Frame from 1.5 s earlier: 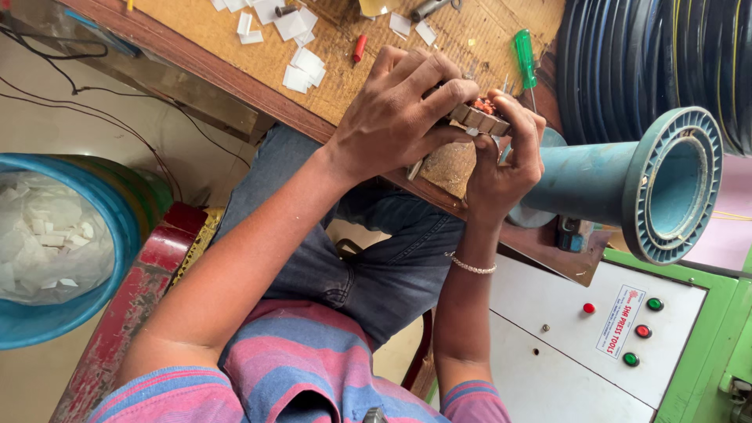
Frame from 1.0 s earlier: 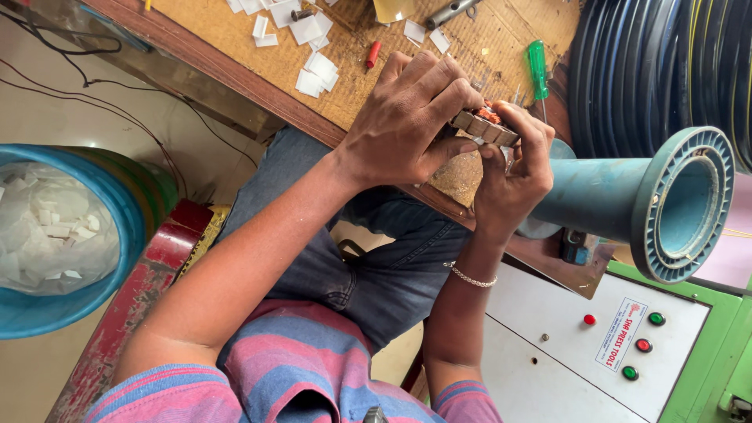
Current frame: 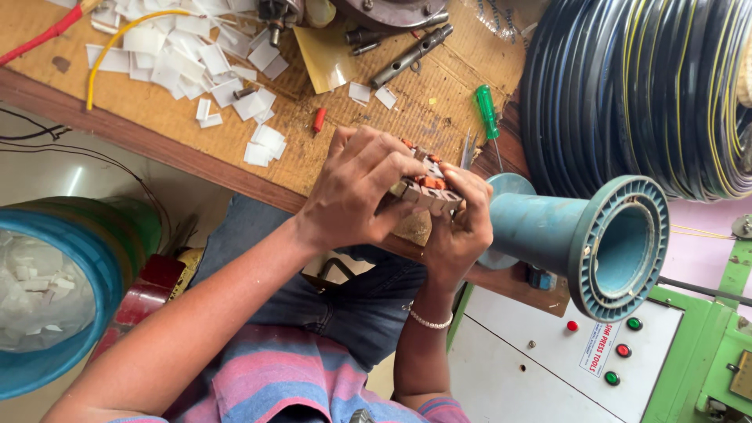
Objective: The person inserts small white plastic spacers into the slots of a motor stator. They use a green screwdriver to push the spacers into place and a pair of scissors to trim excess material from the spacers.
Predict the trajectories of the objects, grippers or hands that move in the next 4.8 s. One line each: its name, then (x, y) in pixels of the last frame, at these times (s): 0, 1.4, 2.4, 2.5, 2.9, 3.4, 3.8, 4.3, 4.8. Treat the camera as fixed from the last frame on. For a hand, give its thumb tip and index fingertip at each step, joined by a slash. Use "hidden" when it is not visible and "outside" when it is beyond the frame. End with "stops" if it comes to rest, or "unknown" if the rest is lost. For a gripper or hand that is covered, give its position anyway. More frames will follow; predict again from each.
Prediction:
motor stator with copper windings and shaft: (423, 188) (417, 181) (437, 163) (433, 162) (429, 161) (434, 168) (443, 166) (435, 167) (437, 171)
green screwdriver: (488, 118) (478, 104) (536, 220) (536, 221) (530, 216) (526, 213) (508, 230) (506, 266) (489, 234)
left hand: (421, 207)/(420, 170) (424, 172)/(451, 171) (431, 140)/(451, 128) (425, 138)/(450, 123) (423, 143)/(448, 125) (413, 142)/(450, 131) (426, 143)/(458, 133) (431, 150)/(461, 135) (436, 159)/(458, 143)
right hand: (428, 198)/(448, 174) (478, 123)/(498, 89) (518, 201)/(635, 221) (518, 200)/(634, 220) (518, 202)/(632, 210) (507, 191)/(603, 197) (502, 203)/(584, 223) (508, 229)/(606, 249) (484, 200)/(561, 216)

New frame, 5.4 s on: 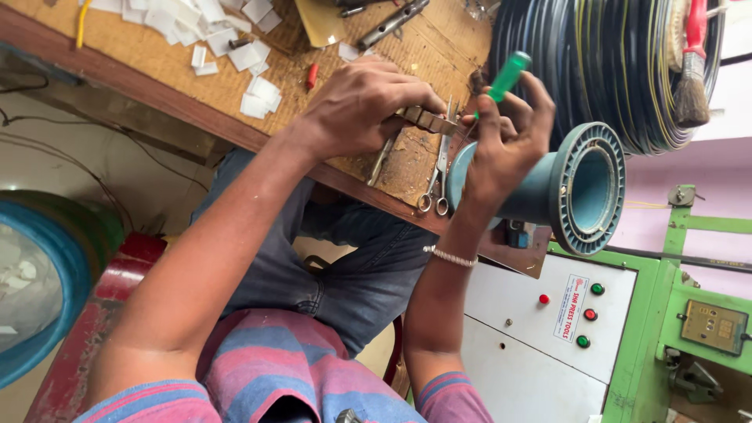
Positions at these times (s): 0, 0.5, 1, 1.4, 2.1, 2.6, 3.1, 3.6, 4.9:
motor stator with copper windings and shaft: (421, 119) (425, 119) (421, 111) (432, 121) (408, 106) stops
green screwdriver: (502, 85) (462, 58) stops
metal scissors: (439, 170) (439, 170) (439, 170) (439, 170) (439, 170) (439, 170) (433, 188) (459, 252) (478, 199)
small white plastic spacer: hidden hidden hidden hidden hidden (237, 122) (317, 178) (414, 206) (391, 238)
left hand: (408, 112)/(437, 109) (424, 119)/(445, 104) (407, 122)/(445, 57) (408, 123)/(421, 95) (334, 98)/(321, 60) (225, 147)/(214, 125) (309, 185)/(316, 167) (404, 205)/(412, 197) (382, 234)/(392, 227)
right hand: (484, 93)/(526, 71) (457, 156)/(461, 149) (428, 132)/(442, 78) (424, 130)/(436, 93) (433, 122)/(464, 86) (434, 196)/(459, 183) (425, 230)/(446, 206) (402, 277)/(407, 240) (437, 236)/(466, 193)

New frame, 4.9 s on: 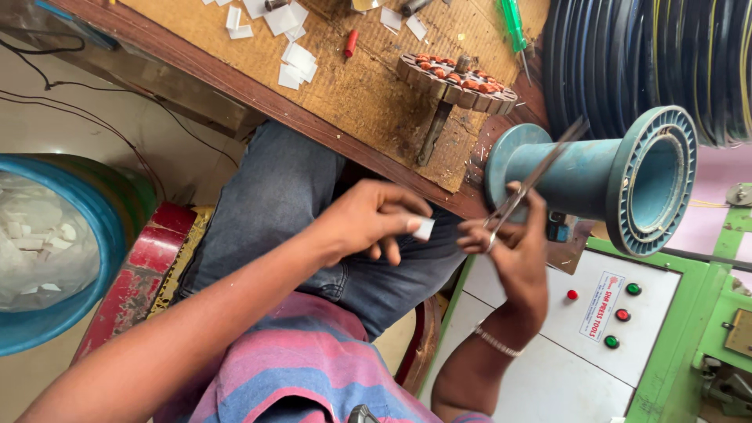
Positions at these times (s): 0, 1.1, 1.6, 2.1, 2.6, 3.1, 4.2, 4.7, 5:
metal scissors: (523, 190) (478, 144) stops
small white plastic spacer: (423, 228) (396, 268) (347, 243) (363, 249) (396, 255) (372, 245) (402, 239) (408, 212) (411, 206)
black smartphone: (362, 415) (369, 415) (461, 323) (450, 249) hidden hidden hidden hidden hidden
left hand: (413, 223)/(425, 216) (396, 261)/(395, 265) (343, 241)/(346, 236) (360, 246)/(358, 245) (392, 249)/(389, 249) (367, 242)/(364, 241) (394, 238)/(394, 233) (400, 217)/(405, 210) (411, 215)/(421, 205)
right hand: (473, 228)/(509, 183) outside/(346, 415) (479, 327)/(472, 318) (466, 234)/(463, 224) (465, 204)/(461, 197) (447, 201)/(443, 193) (405, 242)/(417, 239) (411, 226)/(425, 216) (405, 210)/(415, 198)

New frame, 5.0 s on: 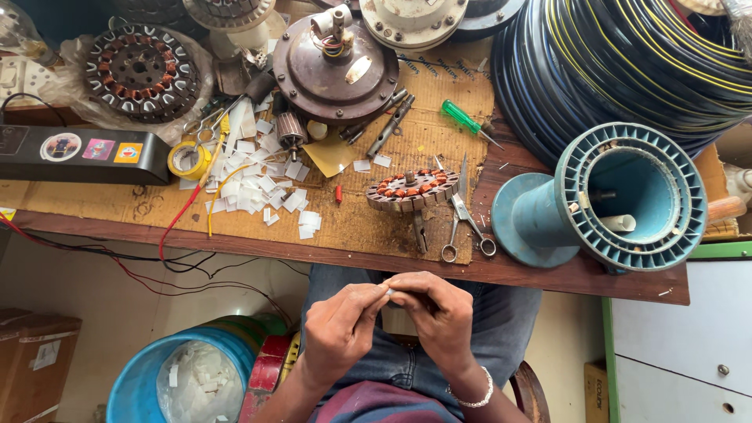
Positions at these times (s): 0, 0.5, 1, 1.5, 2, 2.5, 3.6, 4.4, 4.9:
motor stator with copper windings and shaft: (412, 192) (412, 192) (412, 192) (412, 192) (412, 192) (412, 192) (412, 192) (424, 207) (423, 210)
small white plastic spacer: (387, 289) (405, 289) (411, 272) (388, 285) (394, 279) (396, 283) (440, 296) (443, 262) (445, 240)
left hand: (384, 297)/(382, 288) (404, 291)/(405, 279) (401, 279)/(403, 270) (382, 292)/(386, 288) (387, 283)/(386, 275) (394, 286)/(390, 277) (423, 298)/(422, 274) (426, 217)/(431, 182) (425, 219)/(433, 184)
right hand: (392, 293)/(395, 281) (415, 290)/(417, 279) (414, 273)/(419, 267) (391, 294)/(396, 288) (398, 279)/(396, 272) (397, 288)/(402, 275) (449, 291)/(447, 286) outside (442, 234)/(455, 236)

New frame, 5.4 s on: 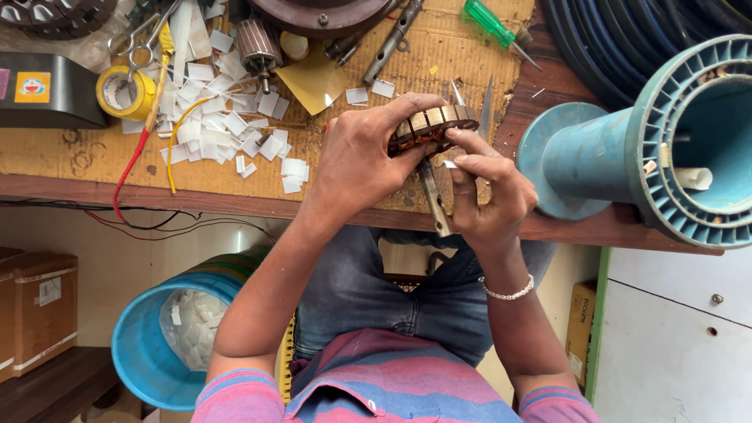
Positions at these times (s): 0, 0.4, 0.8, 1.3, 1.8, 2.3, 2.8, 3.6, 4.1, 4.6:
motor stator with copper windings and shaft: (430, 130) (424, 131) (428, 143) (426, 145) (425, 153) (431, 145) (441, 144) (440, 152) (433, 152) (426, 157)
small white plastic spacer: (450, 165) (450, 176) (481, 160) (452, 145) (457, 152) (455, 151) (454, 158) (455, 163) (452, 161) hidden
left hand: (431, 142)/(441, 97) (433, 148)/(447, 115) (437, 150)/(449, 123) (434, 150)/(446, 117) (442, 163)/(451, 123) (437, 160)/(444, 128) (442, 163)/(441, 129) (439, 170)/(432, 145) (445, 169)/(427, 150) (435, 166)/(430, 151)
right hand: (450, 160)/(465, 158) (448, 164)/(463, 165) (480, 153)/(495, 152) (454, 143)/(465, 147) (460, 150)/(473, 149) (458, 150)/(471, 146) (460, 156)/(462, 156) (473, 182)/(460, 164) (473, 180)/(451, 163) (462, 177)/(446, 168)

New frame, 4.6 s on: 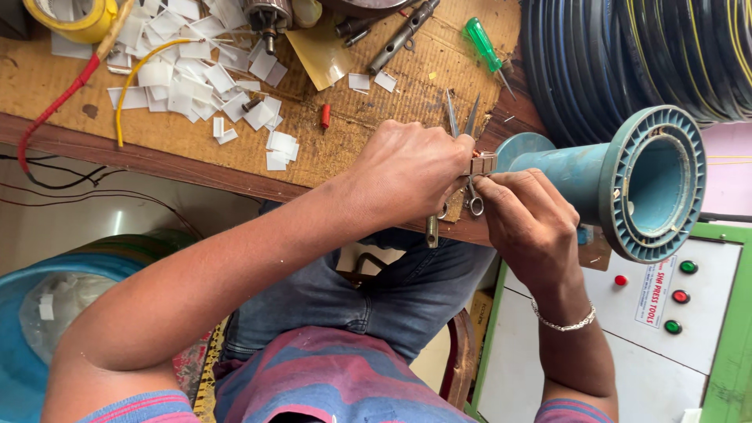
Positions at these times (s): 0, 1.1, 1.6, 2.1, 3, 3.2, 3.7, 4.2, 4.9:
motor stator with copper windings and shaft: (474, 165) (453, 154) (467, 160) (474, 154) (463, 150) (462, 146) (462, 146) (464, 142) (445, 170)
small white plastic spacer: hidden (473, 166) (475, 170) hidden hidden hidden hidden hidden (451, 184)
left hand: (450, 172)/(446, 157) (455, 169)/(459, 150) (457, 178)/(442, 157) (455, 172)/(442, 151) (458, 169)/(438, 146) (455, 166)/(436, 147) (453, 166)/(438, 142) (454, 162)/(438, 141) (440, 199)/(453, 146)
right hand: (484, 187)/(480, 177) (477, 166)/(487, 167) (479, 178)/(483, 169) (489, 174)/(483, 164) (480, 172)/(477, 160) (482, 168)/(476, 153) (481, 167)/(477, 152) (487, 165)/(477, 147) (443, 188)/(471, 144)

